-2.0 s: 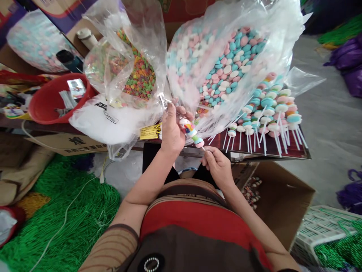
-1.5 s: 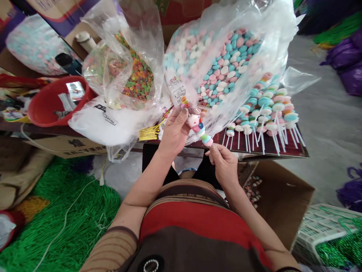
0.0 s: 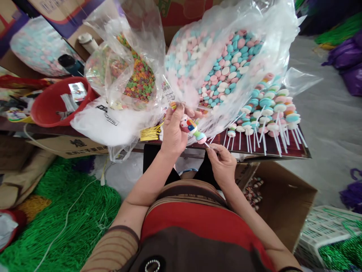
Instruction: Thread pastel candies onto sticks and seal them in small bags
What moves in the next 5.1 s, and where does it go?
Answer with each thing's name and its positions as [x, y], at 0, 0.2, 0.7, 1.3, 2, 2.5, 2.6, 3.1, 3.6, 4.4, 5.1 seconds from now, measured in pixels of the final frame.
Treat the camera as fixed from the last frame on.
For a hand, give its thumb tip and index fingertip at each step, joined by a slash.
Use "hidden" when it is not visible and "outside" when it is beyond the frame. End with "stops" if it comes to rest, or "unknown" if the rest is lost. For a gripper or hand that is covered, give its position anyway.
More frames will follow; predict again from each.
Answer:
pastel candy skewer with pink character top: [193, 131] [193, 132] [189, 129] [189, 129] [188, 131] [192, 133] [194, 128] [202, 117] [200, 116] [208, 135] [213, 134]
small clear printed candy bag: [175, 105] [175, 107] [171, 101] [175, 114] [176, 116] [188, 124] [193, 127] [202, 116] [200, 115] [208, 131] [214, 132]
left hand: [181, 101]/[185, 106] [184, 105]/[187, 113] [202, 120]/[198, 128] [192, 111]/[190, 127] [195, 118]/[194, 126] [192, 113]/[196, 114] [202, 119]/[203, 122] [207, 133]/[201, 143] [191, 123]/[202, 127] [214, 150]/[203, 160] [212, 149]/[208, 156]
right hand: [207, 148]/[206, 147] [207, 147]/[204, 150] [202, 147]/[200, 147] [204, 147]/[200, 146] [202, 148]/[199, 148] [205, 146]/[199, 155] [205, 145]/[199, 156] [209, 139]/[202, 149] [209, 141]/[204, 149] [224, 136]/[211, 129] [208, 131]/[207, 126]

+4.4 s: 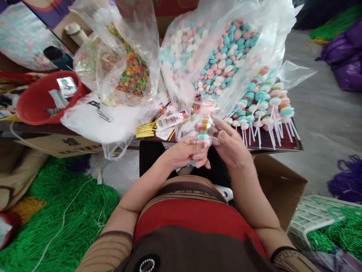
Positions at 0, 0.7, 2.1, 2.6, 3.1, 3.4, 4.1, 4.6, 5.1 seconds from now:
pastel candy skewer with pink character top: [204, 128] [209, 128] [201, 125] [204, 123] [190, 113] [190, 113] [184, 115] [173, 120] [175, 120]
small clear printed candy bag: [204, 125] [210, 126] [201, 123] [204, 122] [191, 111] [190, 111] [183, 113] [172, 118] [173, 120]
left hand: [209, 143]/[199, 154] [208, 143]/[204, 151] [198, 132]/[195, 141] [197, 137]/[197, 140] [192, 128]/[190, 132] [191, 129]/[187, 136] [189, 127]/[190, 127] [172, 112]/[175, 114] [179, 117]/[174, 111]
right hand: [220, 129]/[207, 123] [204, 124]/[202, 120] [211, 113]/[205, 105] [212, 105]/[211, 98] [191, 128]/[194, 128] [189, 130]/[191, 134] [194, 130]/[189, 132] [202, 129]/[196, 128] [191, 130]/[191, 130]

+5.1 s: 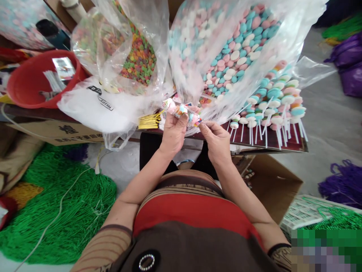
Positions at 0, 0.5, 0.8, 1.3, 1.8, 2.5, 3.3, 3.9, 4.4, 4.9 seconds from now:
pastel candy skewer with pink character top: [183, 113] [185, 116] [185, 116] [183, 115] [184, 116] [188, 113] [192, 108] [216, 126] [214, 123] [235, 139]
small clear printed candy bag: [181, 112] [184, 115] [184, 115] [181, 114] [182, 115] [187, 112] [192, 105] [218, 122] [217, 120] [240, 135]
left hand: [189, 109]/[183, 103] [192, 118]/[190, 113] [192, 119]/[191, 114] [189, 116]/[185, 112] [188, 114]/[186, 112] [192, 111]/[190, 110] [203, 125]/[211, 133] [215, 148]/[208, 156] [212, 140]/[202, 145] [221, 155]/[216, 163]
right hand: [199, 124]/[198, 124] [201, 121]/[201, 125] [201, 121]/[201, 123] [197, 126]/[198, 125] [198, 122]/[200, 128] [205, 125]/[195, 134] [198, 131]/[194, 142] [219, 124]/[211, 120] [209, 119]/[208, 115] [236, 142]/[225, 133]

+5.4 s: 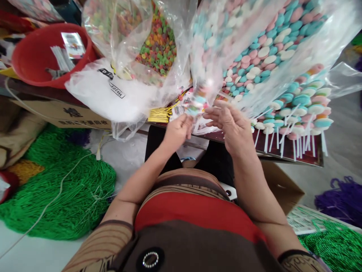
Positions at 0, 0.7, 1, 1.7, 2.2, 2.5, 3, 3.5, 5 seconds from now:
pastel candy skewer with pink character top: [199, 101] [177, 100] [175, 100] [178, 101] [182, 96] [181, 95] [182, 96] [182, 96] [168, 88]
small clear printed candy bag: [200, 98] [178, 98] [175, 98] [179, 99] [183, 93] [182, 92] [183, 93] [183, 93] [168, 85]
gold twist tie: hidden hidden hidden hidden hidden hidden hidden [195, 117] [173, 104]
left hand: [193, 115]/[193, 126] [181, 104]/[181, 116] [178, 104]/[179, 115] [180, 108]/[181, 115] [182, 106]/[183, 111] [179, 104]/[182, 109] [181, 106]/[185, 111] [181, 105]/[184, 110] [170, 100]/[171, 113]
right hand: [215, 112]/[208, 110] [192, 123]/[190, 126] [191, 120]/[189, 122] [198, 118]/[192, 121] unknown

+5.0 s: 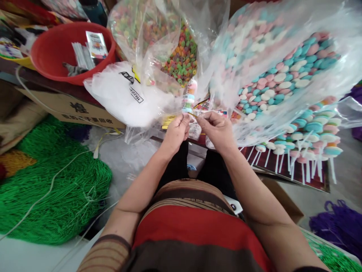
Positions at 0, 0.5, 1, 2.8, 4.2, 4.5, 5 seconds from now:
pastel candy skewer with pink character top: [189, 99] [204, 106] [206, 108] [226, 118] [210, 142] [224, 144] [288, 216]
small clear printed candy bag: [190, 96] [205, 103] [208, 105] [229, 114] [210, 140] [222, 141] [288, 219]
gold twist tie: [193, 116] [199, 123] [204, 126] [211, 131] [212, 134] [233, 156] [292, 204]
left hand: [190, 111]/[189, 123] [198, 119]/[198, 131] [202, 119]/[200, 133] [211, 130]/[214, 118] unknown
right hand: [195, 117]/[198, 123] [204, 125]/[198, 128] [206, 126]/[204, 130] [212, 129]/[216, 136] [215, 135]/[219, 139] [241, 158]/[239, 159] [295, 205]/[293, 208]

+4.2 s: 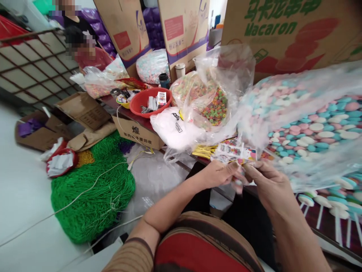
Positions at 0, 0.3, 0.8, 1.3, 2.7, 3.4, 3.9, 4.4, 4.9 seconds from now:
pastel candy skewer with pink character top: [238, 171] [253, 177] outside hidden hidden hidden hidden hidden hidden
small clear printed candy bag: [238, 168] [250, 173] outside hidden hidden hidden hidden hidden hidden
gold twist tie: [240, 164] [263, 191] outside hidden hidden hidden hidden hidden hidden
small clear printed candy bag: hidden hidden [248, 151] [248, 151] [265, 171] [268, 176] [257, 165] [250, 157] [248, 160]
blue, green and white candy skewer: hidden hidden hidden hidden hidden hidden hidden outside [319, 193]
right hand: [243, 164]/[247, 170] [270, 192]/[270, 195] outside outside [277, 167]/[275, 171] [319, 181]/[304, 197] [358, 194]/outside outside outside

